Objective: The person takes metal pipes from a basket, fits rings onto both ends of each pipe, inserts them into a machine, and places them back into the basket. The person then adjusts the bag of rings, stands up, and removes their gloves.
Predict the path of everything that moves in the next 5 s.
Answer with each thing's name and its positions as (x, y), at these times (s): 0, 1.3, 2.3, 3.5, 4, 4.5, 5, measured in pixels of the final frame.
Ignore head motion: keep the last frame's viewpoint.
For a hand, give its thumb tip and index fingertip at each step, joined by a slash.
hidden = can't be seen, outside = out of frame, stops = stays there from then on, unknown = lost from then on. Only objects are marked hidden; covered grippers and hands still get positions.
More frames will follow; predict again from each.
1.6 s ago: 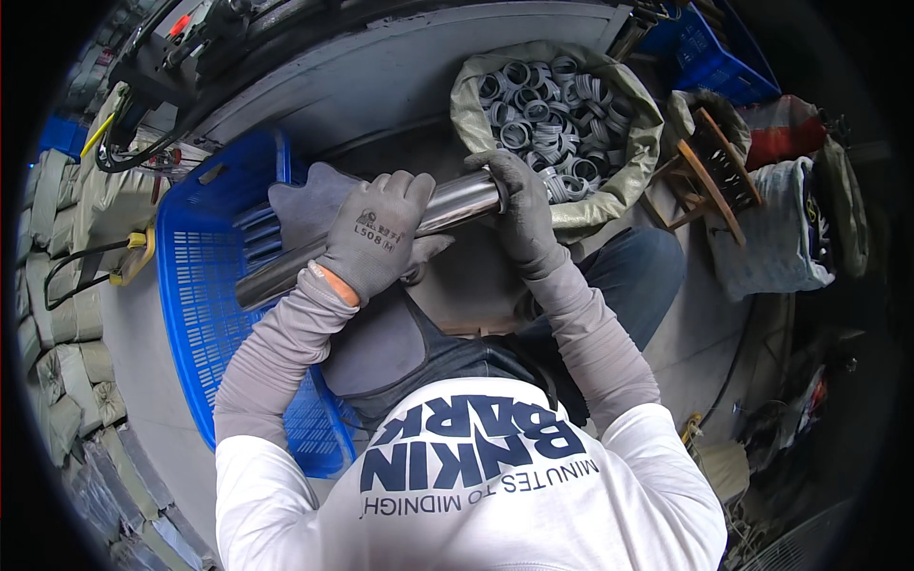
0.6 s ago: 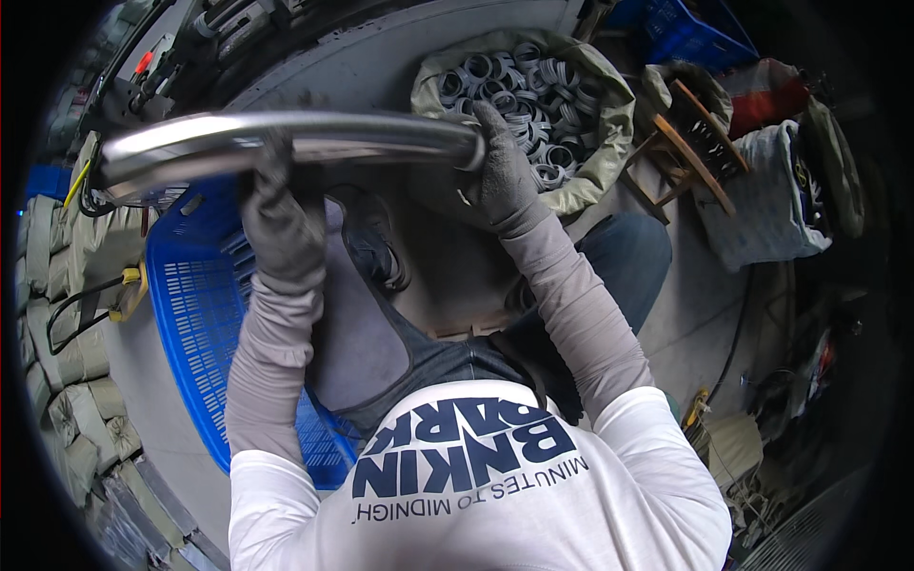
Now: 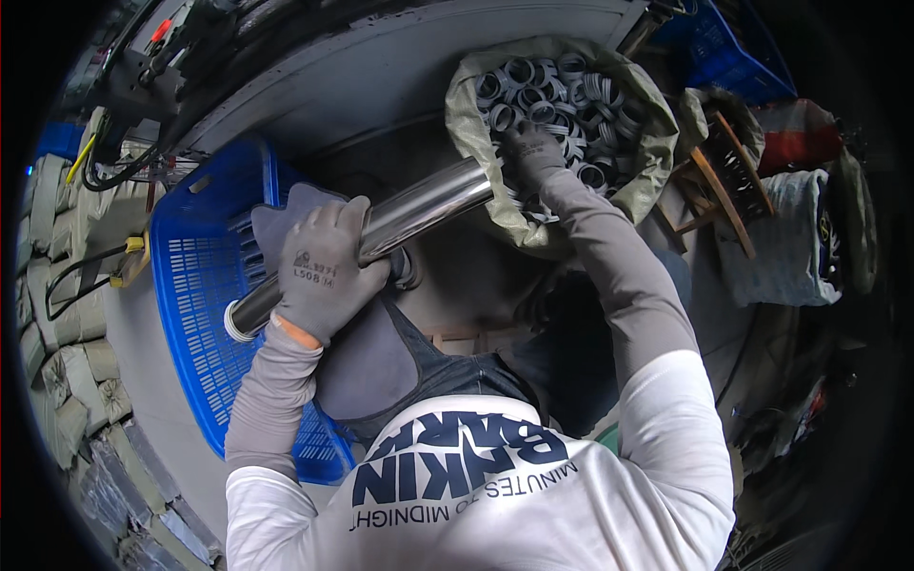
shiny metal pipe: (357, 243) (363, 265) (344, 240) outside hidden hidden hidden
shiny metal pipe: hidden hidden hidden hidden (264, 305) (302, 304) (273, 330)
gray threaded ring: (236, 321) (241, 330) (235, 340) (210, 15) hidden hidden hidden
gray threaded ring: hidden (491, 206) (458, 160) outside hidden hidden hidden
gray threaded ring: hidden hidden (572, 129) (574, 173) (561, 169) (568, 191) (483, 187)
left hand: (373, 264)/(365, 206) (384, 281)/(383, 224) (351, 269)/(331, 217) outside (233, 210)/(226, 197) (329, 301)/(326, 295) (274, 302)/(267, 305)
right hand: (511, 159)/(506, 132) (499, 184)/(473, 173) (562, 143)/(564, 118) (603, 153)/(561, 132) (580, 163)/(557, 136) (558, 192)/(553, 164) (496, 155)/(461, 155)

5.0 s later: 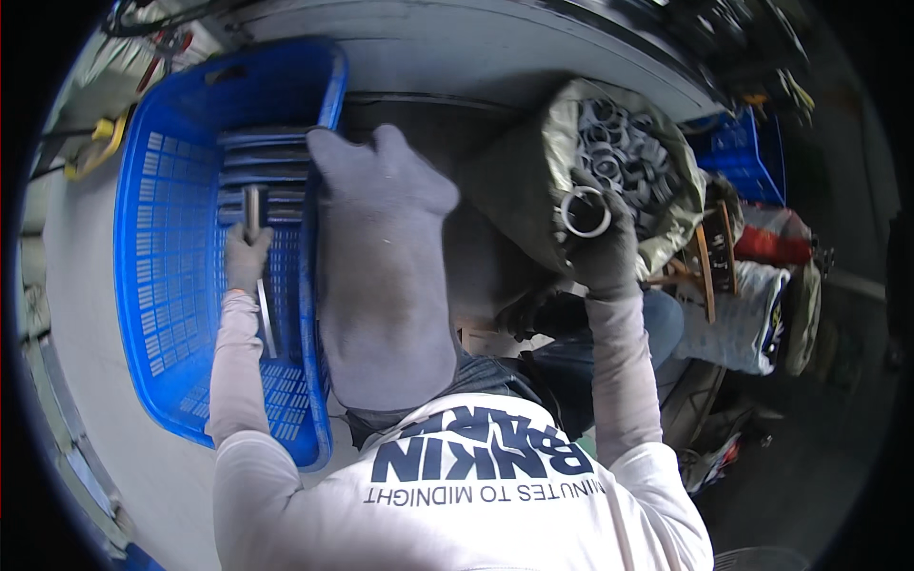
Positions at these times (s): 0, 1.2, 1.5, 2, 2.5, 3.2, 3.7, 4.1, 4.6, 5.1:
shiny metal pipe: (258, 268) (471, 258) (541, 161) (619, 236) (491, 233) (501, 240) (498, 231) (473, 216) (471, 219) (591, 122)
gray threaded ring: (584, 211) (567, 237) (612, 212) (365, 255) (304, 266) (317, 257) (308, 267) (288, 273) (288, 274) (315, 91)
gray threaded ring: hidden hidden hidden hidden (631, 215) (622, 237) (592, 213) (586, 190) (588, 193) (660, 136)
gray threaded ring: hidden hidden hidden hidden hidden hidden hidden hidden (645, 208) (659, 221)
left hand: (268, 237)/(258, 237) (523, 270)/(557, 221) (510, 231)/(509, 175) (523, 204)/(574, 154) (481, 246)/(510, 192) (489, 252)/(519, 197) (475, 243)/(506, 187) (457, 233)/(474, 173) (457, 236)/(477, 178) (518, 121)/(553, 63)
right hand: (611, 192)/(574, 174) (574, 214)/(567, 201) (595, 199)/(605, 180) (568, 217)/(583, 210) (621, 217)/(625, 176) (617, 224)/(623, 206) (616, 195)/(604, 174) (569, 227)/(574, 221) (631, 225)/(657, 200) (644, 230)/(667, 201)

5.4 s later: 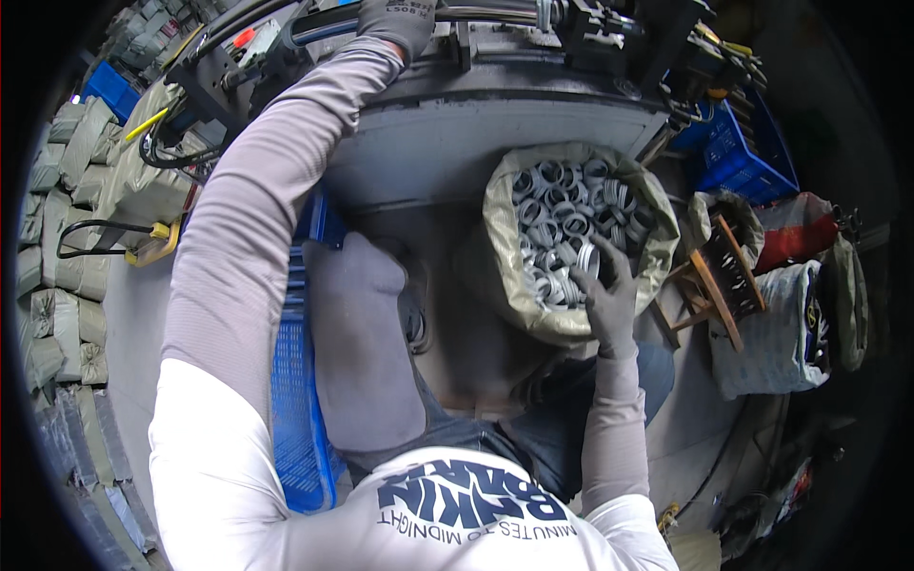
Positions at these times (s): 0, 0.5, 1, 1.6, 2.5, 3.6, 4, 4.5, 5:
shiny metal pipe: (414, 11) (438, 22) hidden hidden hidden hidden hidden hidden hidden
shiny metal pipe: hidden hidden (304, 310) (323, 363) (394, 324) (348, 189) (410, 301) (399, 316) (407, 317)
gray threaded ring: (290, 37) (329, 43) hidden hidden hidden hidden hidden hidden hidden
gray threaded ring: (587, 261) (592, 270) (583, 271) (549, 266) (514, 298) (490, 260) (294, 336) (269, 329) (275, 326)
gray threaded ring: hidden hidden hidden hidden hidden hidden hidden (563, 252) (531, 293)
left hand: (428, 10)/outside (441, 29)/(450, 11) (299, 291)/(297, 285) (339, 342)/(336, 339) (452, 331)/(461, 278) (335, 197)/(328, 154) (404, 310)/(413, 262) (418, 323)/(430, 274) (426, 323)/(439, 276)
right hand: (577, 275)/(596, 241) (579, 282)/(597, 245) (579, 274)/(580, 250) (552, 259)/(549, 238) (497, 294)/(496, 272) (569, 235)/(559, 229) (542, 275)/(551, 279) (561, 263)/(566, 245) (516, 288)/(517, 261)

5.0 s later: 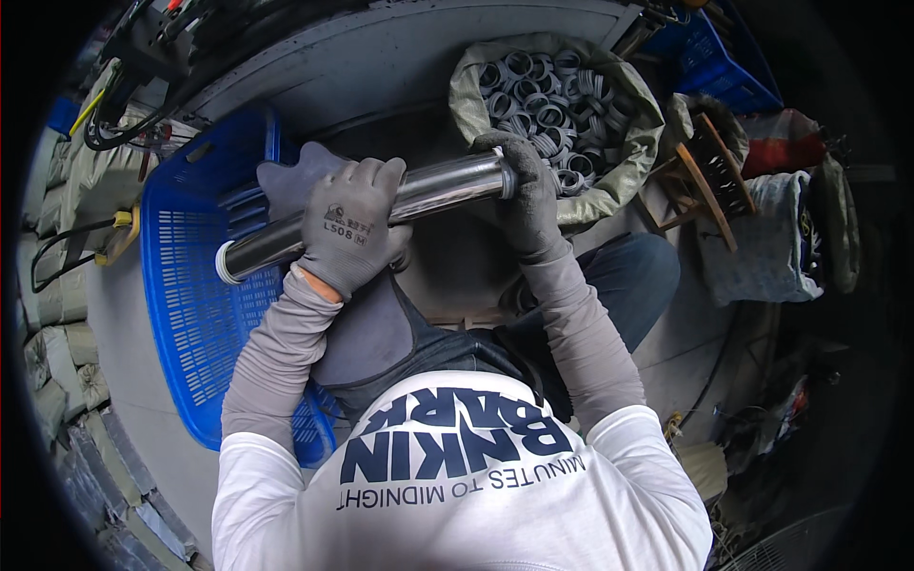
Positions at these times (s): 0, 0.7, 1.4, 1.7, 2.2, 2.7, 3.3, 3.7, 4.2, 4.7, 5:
shiny metal pipe: (366, 214) (368, 207) (372, 211) (367, 217) (336, 198) (305, 199) outside outside outside hidden hidden
gray threaded ring: (226, 263) (229, 263) (230, 259) (229, 259) (229, 269) (194, 123) outside outside outside hidden hidden
gray threaded ring: (506, 174) (510, 167) (503, 175) (496, 177) (429, 142) (386, 133) outside outside outside hidden hidden
gray threaded ring: hidden hidden hidden hidden hidden hidden (554, 141) (593, 123) (596, 125) (607, 125) (568, 126)
left hand: (392, 223)/(398, 167) (389, 224)/(395, 163) (389, 225)/(398, 167) (394, 227)/(403, 169) (337, 233)/(334, 172) (316, 233)/(309, 167) outside outside outside (257, 152)/(251, 128) (272, 269)/(261, 253)
right hand: (488, 170)/(486, 141) (506, 177)/(507, 133) (476, 176)/(480, 140) (472, 173)/(473, 146) (525, 119)/(528, 111) (526, 181)/(536, 169) (556, 155)/(565, 143) (607, 119)/(578, 93) (620, 122)/(588, 96) (633, 107)/(588, 85) (586, 125)/(573, 107)

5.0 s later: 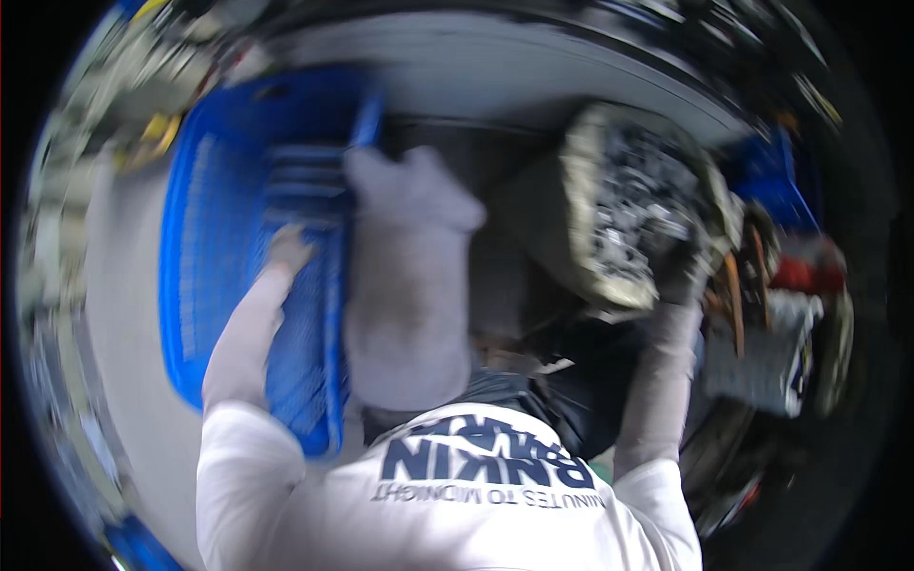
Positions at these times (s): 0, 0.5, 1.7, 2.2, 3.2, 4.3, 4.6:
shiny metal pipe: (303, 218) (312, 224) (447, 275) (455, 272) (559, 41) (474, 239) (481, 245)
gray threaded ring: (668, 224) (630, 255) (582, 264) (581, 270) hidden (314, 273) (320, 272)
left hand: (312, 241)/(304, 219) (340, 228)/(344, 215) (510, 291)/(525, 249) (514, 286)/(529, 245) (578, 144)/(584, 83) (483, 258)/(505, 202) (496, 263)/(517, 210)
right hand: (686, 232)/(678, 208) (644, 248)/(636, 248) (588, 252)/(570, 235) (596, 249)/(575, 230) (591, 242)/(587, 227) (671, 249)/(637, 199) (636, 241)/(631, 212)

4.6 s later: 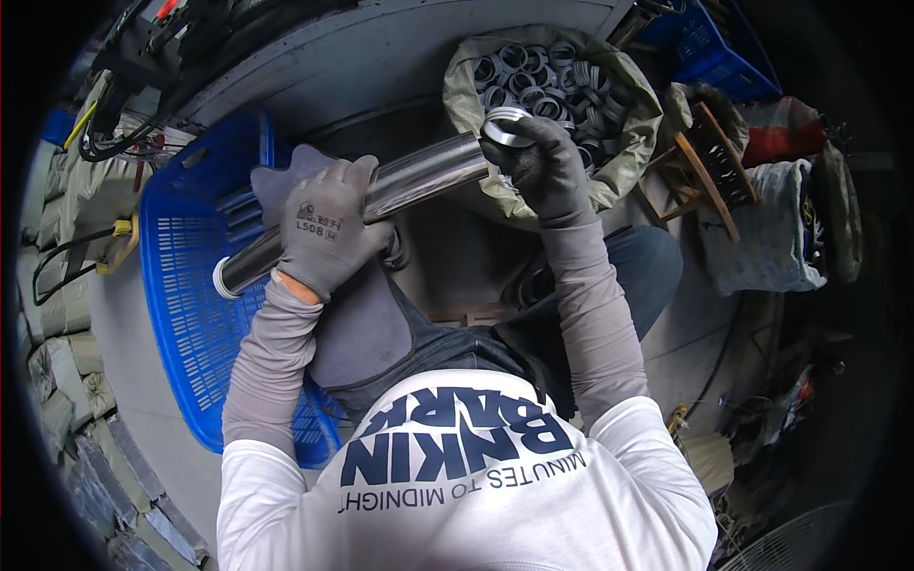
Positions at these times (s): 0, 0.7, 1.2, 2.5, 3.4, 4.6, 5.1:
shiny metal pipe: (354, 208) (357, 213) (343, 207) (324, 197) (325, 198) (335, 192) (333, 163)
gray threaded ring: (224, 278) (226, 275) (221, 271) (206, 281) (205, 258) (202, 260) (199, 229)
gray threaded ring: (507, 127) (491, 163) (463, 160) (454, 126) (472, 150) (468, 148) (471, 119)
left hand: (378, 220)/(372, 164) (380, 226)/(381, 171) (363, 226)/(361, 174) (353, 225)/(350, 154) (346, 220)/(345, 165) (326, 226)/(328, 169) (323, 187)/(328, 129)
right hand: (513, 143)/(501, 120) (472, 152)/(464, 126) (473, 131)/(445, 115) (441, 126)/(444, 108) (513, 176)/(520, 156) (582, 119)/(568, 98) (613, 116)/(580, 82)

